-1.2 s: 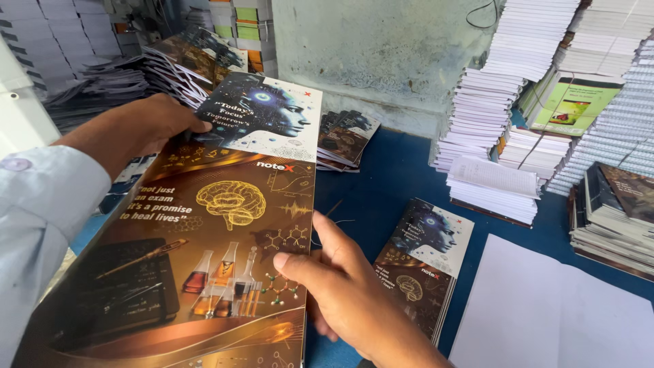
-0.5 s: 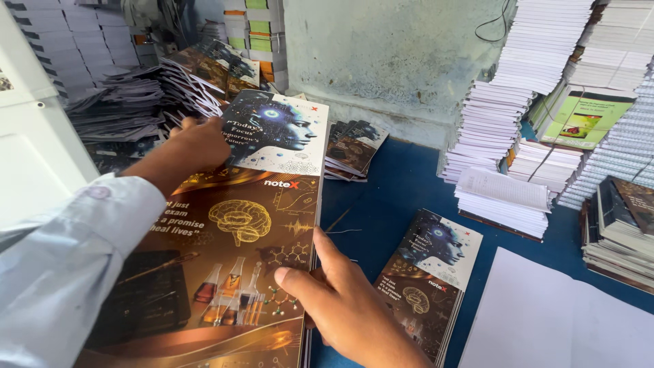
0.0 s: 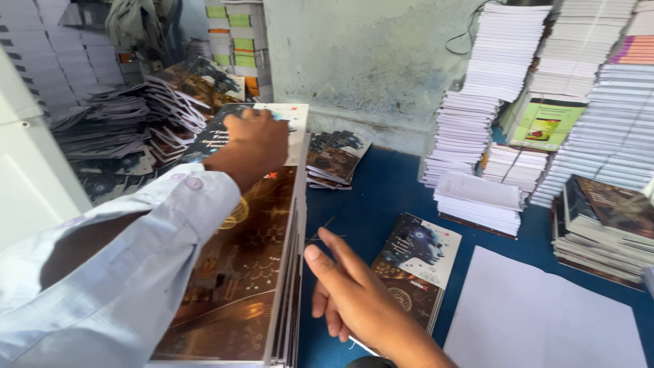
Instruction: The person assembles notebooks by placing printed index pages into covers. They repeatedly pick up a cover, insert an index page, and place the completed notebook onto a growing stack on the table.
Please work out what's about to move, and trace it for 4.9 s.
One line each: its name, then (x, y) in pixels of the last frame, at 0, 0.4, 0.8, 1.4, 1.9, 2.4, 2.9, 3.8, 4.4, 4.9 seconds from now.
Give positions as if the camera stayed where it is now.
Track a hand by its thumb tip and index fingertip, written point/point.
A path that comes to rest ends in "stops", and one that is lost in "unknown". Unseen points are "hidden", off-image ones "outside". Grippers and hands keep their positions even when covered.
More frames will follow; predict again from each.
large white creased sheet: (547, 319) (547, 319) (547, 319) (547, 319) (547, 319) (547, 319) (547, 319) outside outside outside
left hand: (275, 148)/(273, 137) (379, 175)/(377, 167) (486, 234)/(488, 224) (512, 330)/(502, 311) (479, 360)/(473, 349) outside/(448, 366) outside/(451, 367) outside/(454, 367) (465, 366)/(454, 364) (490, 360)/(479, 360)
right hand: (313, 251)/(326, 236) (447, 262)/(443, 243) (604, 317)/(596, 313) outside outside outside outside outside outside outside

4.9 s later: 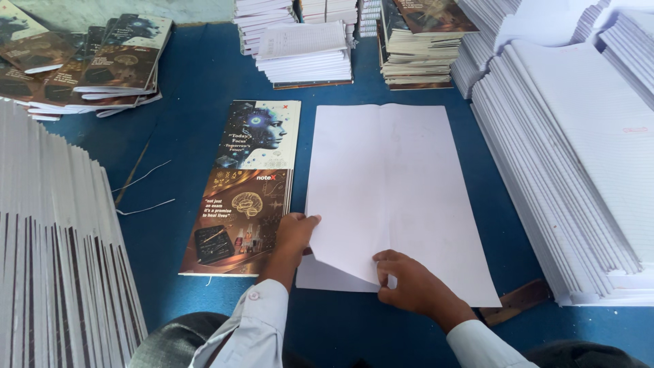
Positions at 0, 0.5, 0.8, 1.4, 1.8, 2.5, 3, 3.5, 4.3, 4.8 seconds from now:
folded bundle of ruled pages: (590, 133) (590, 133) (590, 133) (590, 133) (590, 133) (610, 140) (598, 151) (601, 159) (565, 147) (442, 182)
left hand: (319, 217)/(314, 220) (328, 207)/(327, 187) (315, 214)/(307, 195) (313, 217)/(305, 199) (314, 218)/(306, 201) (313, 223)/(304, 206) stops
right hand: (385, 296)/(386, 292) (369, 272)/(382, 267) (377, 267)/(385, 260) (449, 209)/(457, 197) (560, 168)/(583, 144) (583, 201)/(605, 187) (620, 194)/outside (619, 202)/outside (601, 179)/(605, 168) (470, 204)/(468, 196)

